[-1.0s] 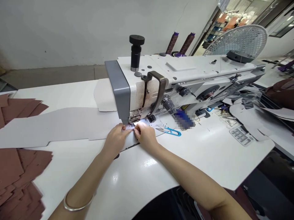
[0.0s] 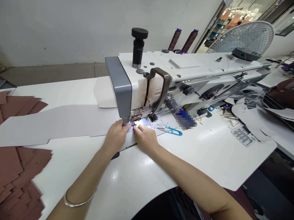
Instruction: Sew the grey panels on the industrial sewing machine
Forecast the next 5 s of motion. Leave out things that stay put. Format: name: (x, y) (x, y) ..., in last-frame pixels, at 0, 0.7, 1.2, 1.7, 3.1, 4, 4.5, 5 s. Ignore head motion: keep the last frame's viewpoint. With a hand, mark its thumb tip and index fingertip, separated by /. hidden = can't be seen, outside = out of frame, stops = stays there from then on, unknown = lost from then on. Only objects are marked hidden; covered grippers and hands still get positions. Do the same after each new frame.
grey fabric panel with brown reverse: (67, 122) (81, 104) (87, 191) (127, 194) (128, 175) (129, 171) (128, 164) (127, 157)
left hand: (124, 129)/(130, 125) (63, 105)/(69, 98) unknown
right hand: (136, 131)/(135, 131) (136, 131)/(135, 132) (136, 129)/(135, 132) (138, 137)/(135, 137) (137, 136)/(135, 137) stops

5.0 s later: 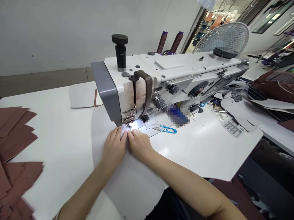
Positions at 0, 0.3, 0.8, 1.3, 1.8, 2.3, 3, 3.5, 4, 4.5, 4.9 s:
grey fabric panel with brown reverse: (123, 160) (121, 154) (114, 140) (111, 133) (108, 129) (106, 126) (103, 124) (101, 120) (100, 116) (100, 115) (100, 113)

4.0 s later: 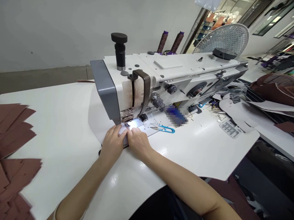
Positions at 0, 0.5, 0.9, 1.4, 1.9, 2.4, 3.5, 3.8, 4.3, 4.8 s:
grey fabric panel with brown reverse: (99, 114) (99, 114) (99, 111) (99, 106) (98, 107) (98, 104) (96, 98) stops
left hand: (121, 136)/(128, 131) (121, 136)/(126, 132) (118, 135)/(123, 128) (116, 134)/(122, 127) (117, 136)/(122, 128) (113, 132)/(114, 126) outside outside (11, 145)/outside unknown
right hand: (131, 135)/(129, 136) (131, 136)/(128, 135) (130, 135)/(127, 135) (130, 135)/(128, 135) (127, 136)/(125, 136) (126, 136)/(125, 137) (126, 138)/(123, 136) (126, 139)/(124, 137) (126, 139)/(124, 136) (118, 147)/(116, 150)

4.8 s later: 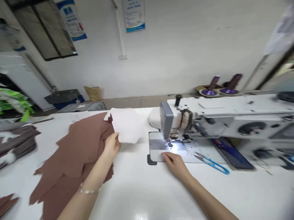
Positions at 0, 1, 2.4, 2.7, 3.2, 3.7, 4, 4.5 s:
grey fabric panel with brown reverse: (97, 148) (126, 159) (123, 158) (123, 157) (121, 157) stops
right hand: (164, 154)/(161, 157) (184, 164)/(185, 162) (176, 157)/(173, 153) (176, 156)/(172, 154) (174, 155)/(170, 150) (173, 154)/(170, 151) stops

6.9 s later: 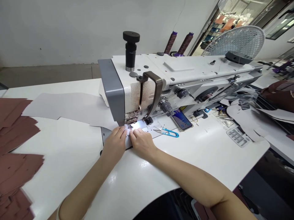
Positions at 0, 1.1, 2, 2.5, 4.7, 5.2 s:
grey fabric panel with brown reverse: (73, 107) (71, 106) (58, 129) (60, 129) (128, 201) (130, 195)
left hand: (123, 136)/(128, 131) (120, 133)/(126, 128) (121, 134)/(124, 135) (120, 134)/(128, 131) outside (124, 144)/(129, 136)
right hand: (134, 138)/(131, 136) (133, 136)/(131, 136) (131, 130)/(129, 132) (133, 134)/(132, 135) (135, 140)/(132, 139) (133, 138)/(132, 140)

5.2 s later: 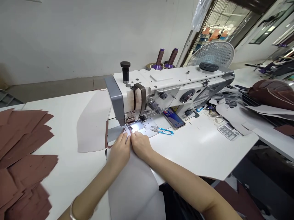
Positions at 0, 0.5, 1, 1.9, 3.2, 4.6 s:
grey fabric panel with brown reverse: (133, 186) (132, 180) (128, 176) (129, 169) (119, 143) (111, 127)
left hand: (126, 142)/(130, 136) (124, 138)/(128, 131) (125, 139)/(129, 133) (124, 138)/(128, 132) (125, 139)/(129, 132) (127, 136)/(133, 131)

